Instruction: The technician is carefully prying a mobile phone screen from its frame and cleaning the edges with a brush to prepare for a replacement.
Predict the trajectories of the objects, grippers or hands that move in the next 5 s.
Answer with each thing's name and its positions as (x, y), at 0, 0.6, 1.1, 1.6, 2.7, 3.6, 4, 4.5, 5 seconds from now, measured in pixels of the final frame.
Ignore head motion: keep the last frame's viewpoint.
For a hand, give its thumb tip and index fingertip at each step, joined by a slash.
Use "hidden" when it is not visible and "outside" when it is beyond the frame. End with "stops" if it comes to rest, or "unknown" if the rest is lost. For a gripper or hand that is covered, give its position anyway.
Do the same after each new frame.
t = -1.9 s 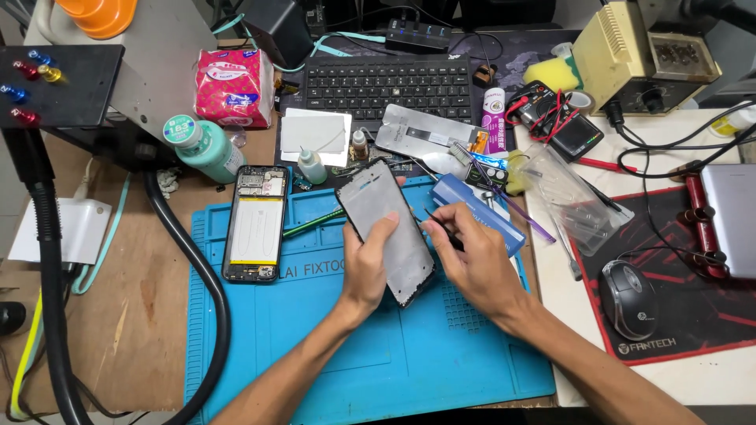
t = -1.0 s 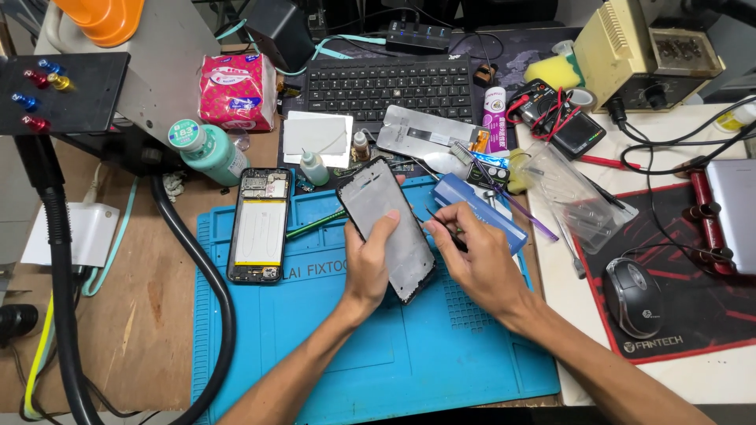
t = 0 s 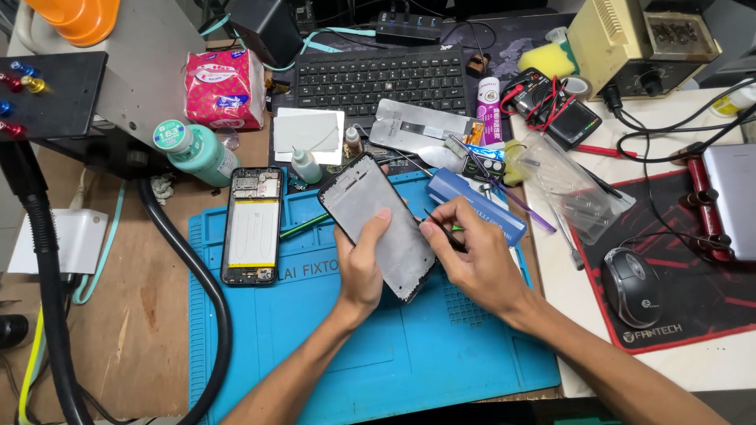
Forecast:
black phone frame with gray plate: (378, 228) (377, 229) (374, 228) (380, 232) (397, 240) (392, 238) (384, 233) (388, 235) (390, 236)
left hand: (402, 208)/(396, 215) (407, 209)/(402, 213) (402, 211)/(402, 212) (404, 217)/(406, 215) (412, 227)/(422, 219) (408, 220)/(416, 208) (396, 221)/(410, 209) (400, 223)/(413, 215) (406, 215)/(415, 216)
right hand: (427, 225)/(429, 226) (427, 224)/(427, 228) (427, 226)/(426, 228) (430, 224)/(429, 228) (438, 214)/(436, 220) (434, 219)/(432, 222) (428, 223)/(426, 226) stops

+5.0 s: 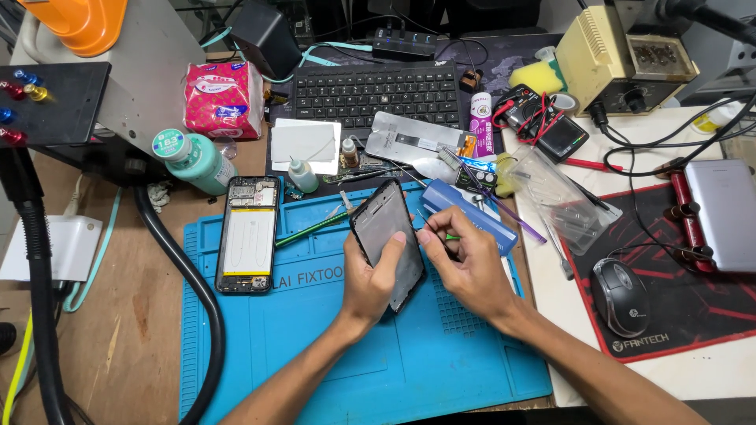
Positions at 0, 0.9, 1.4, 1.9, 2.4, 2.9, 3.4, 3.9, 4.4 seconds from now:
left hand: (403, 224)/(412, 225) (404, 228)/(406, 239) (405, 227)/(408, 238) (406, 227)/(406, 239) (410, 226)/(409, 239) (413, 227)/(414, 241) (413, 227)/(414, 241) (406, 231)/(409, 222) (401, 229)/(387, 173)

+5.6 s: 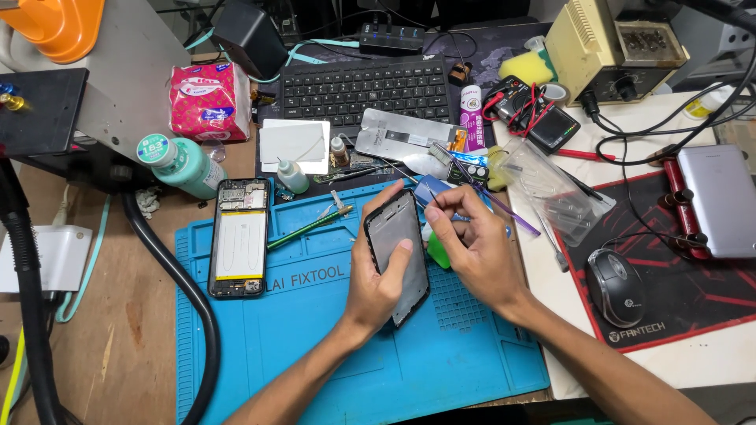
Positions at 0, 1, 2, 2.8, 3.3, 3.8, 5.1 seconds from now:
left hand: (401, 240)/(398, 182) (402, 244)/(403, 193) (398, 232)/(404, 184) (397, 244)/(406, 198) (390, 237)/(396, 190) (390, 232)/(396, 184) (394, 238)/(405, 191)
right hand: (435, 212)/(430, 210) (438, 212)/(435, 209) (439, 213)/(435, 211) (437, 217)/(432, 218) (429, 223)/(422, 224) (430, 218)/(423, 219) (435, 217)/(430, 218)

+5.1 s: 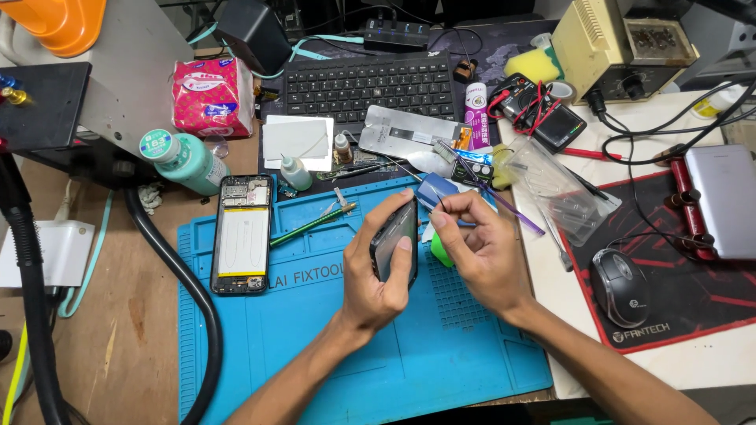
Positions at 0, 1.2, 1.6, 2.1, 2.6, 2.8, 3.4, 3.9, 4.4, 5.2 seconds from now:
left hand: (398, 236)/(409, 190) (390, 233)/(397, 184) (387, 233)/(392, 184) (401, 242)/(410, 194) (391, 237)/(398, 190) (385, 236)/(389, 187) (399, 237)/(410, 190) (390, 234)/(393, 187) (393, 236)/(399, 191) (399, 242)/(403, 197)
right hand: (438, 216)/(434, 216) (430, 223)/(425, 225) (428, 226)/(421, 227) (439, 218)/(434, 218) (431, 223)/(425, 225) (426, 226)/(420, 229) (438, 216)/(433, 217) (428, 222)/(422, 226) (431, 217)/(425, 221) (432, 219)/(428, 219)

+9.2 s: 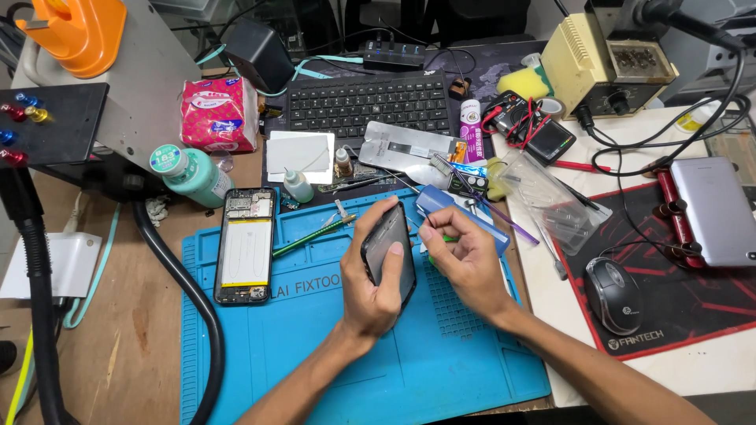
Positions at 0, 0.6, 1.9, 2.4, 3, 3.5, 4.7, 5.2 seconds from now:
black phone frame with gray plate: (389, 255) (386, 256) (394, 255) (393, 255) (394, 273) (396, 275) (391, 275) (385, 280)
thin black pry tool: (439, 235) (439, 236) (446, 227) (446, 227) (445, 232) (447, 232) (457, 225) (463, 224)
left hand: (389, 241)/(394, 196) (386, 241)/(390, 195) (397, 250)/(405, 205) (398, 250)/(406, 206) (412, 230)/(407, 206) (423, 230)/(412, 226) (425, 229)/(410, 214) (420, 243)/(410, 225)
right hand: (425, 229)/(419, 232) (424, 231)/(418, 234) (434, 223)/(430, 226) (433, 223)/(431, 224) (422, 221)/(422, 224) (429, 222)/(430, 224) (433, 218)/(433, 218) (441, 221)/(441, 216)

